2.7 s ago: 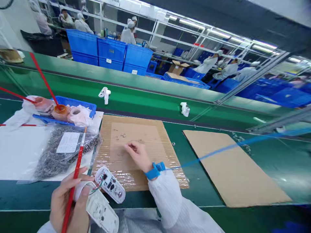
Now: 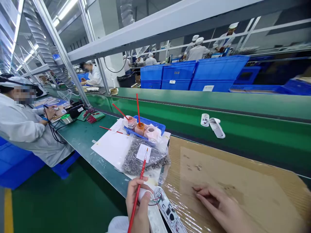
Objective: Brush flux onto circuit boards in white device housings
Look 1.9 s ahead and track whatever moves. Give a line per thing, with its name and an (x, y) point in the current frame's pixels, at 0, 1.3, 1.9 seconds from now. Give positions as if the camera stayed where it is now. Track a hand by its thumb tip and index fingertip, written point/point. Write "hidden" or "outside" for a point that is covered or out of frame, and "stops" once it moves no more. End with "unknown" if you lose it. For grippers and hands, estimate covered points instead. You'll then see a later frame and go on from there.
red-handled flux brush: (138, 190) (165, 190) (177, 191)
white device housing with wired circuit board: (159, 212) (197, 232) (223, 219)
left hand: (147, 189)/(143, 183) (183, 183)/(171, 173) (200, 170)/(190, 162)
right hand: (199, 192)/(200, 199) outside outside

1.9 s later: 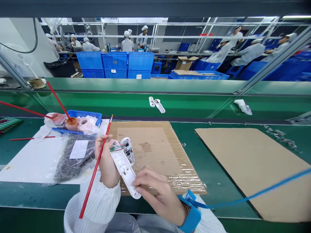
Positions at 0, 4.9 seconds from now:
red-handled flux brush: (96, 167) (112, 149)
white device housing with wired circuit board: (125, 167) (118, 171)
left hand: (114, 140)/(108, 137) (114, 155)/(109, 148)

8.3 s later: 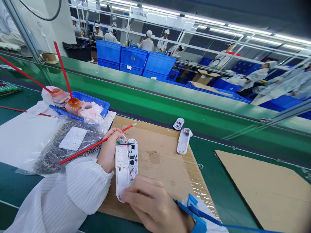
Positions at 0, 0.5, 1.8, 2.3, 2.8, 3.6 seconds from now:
red-handled flux brush: (99, 143) (98, 142) (97, 137) (116, 130) (117, 126) (137, 147)
white device housing with wired circuit board: (124, 168) (123, 168) (155, 118) (186, 113) (213, 118) (294, 131)
white device housing with wired circuit board: (183, 139) (183, 139) (183, 139) (183, 139) (183, 139) (165, 162)
left hand: (125, 133)/(121, 132) (124, 134)/(119, 132) (113, 116)/(118, 119) (127, 124)/(126, 124) (123, 122)/(124, 124) (139, 146)/(136, 146)
right hand: (130, 196)/(120, 202) (124, 184)/(133, 185) (158, 138)/(157, 143) (182, 115)/(181, 113) unknown

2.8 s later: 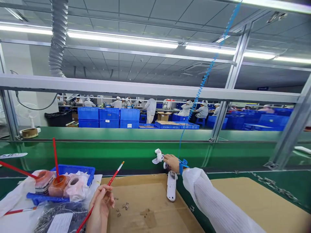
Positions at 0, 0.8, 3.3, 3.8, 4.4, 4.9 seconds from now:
red-handled flux brush: (102, 194) (121, 211) (123, 210) (121, 188) (79, 226) (84, 230)
white device housing with wired circuit board: (168, 159) (199, 160) stops
white device housing with wired circuit board: (172, 184) (154, 220) outside (81, 213) (93, 210) (98, 213)
left hand: (107, 187)/(108, 188) (122, 208)/(121, 209) (132, 216)/(123, 197) (104, 215)/outside (99, 189)/(93, 179) (105, 192)/(100, 181)

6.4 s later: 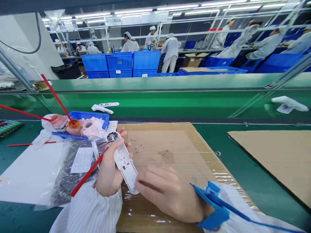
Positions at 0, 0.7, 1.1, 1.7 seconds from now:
red-handled flux brush: (97, 163) (98, 160) (102, 159) (109, 159)
white device housing with wired circuit board: (124, 164) (125, 162) (127, 159) (165, 85)
left hand: (123, 138)/(122, 134) (123, 138)/(122, 135) (119, 134)/(125, 129) (126, 135)/(129, 139)
right hand: (141, 181)/(139, 189) (140, 182)/(139, 189) (135, 179)/(141, 189) (163, 94)/(160, 95)

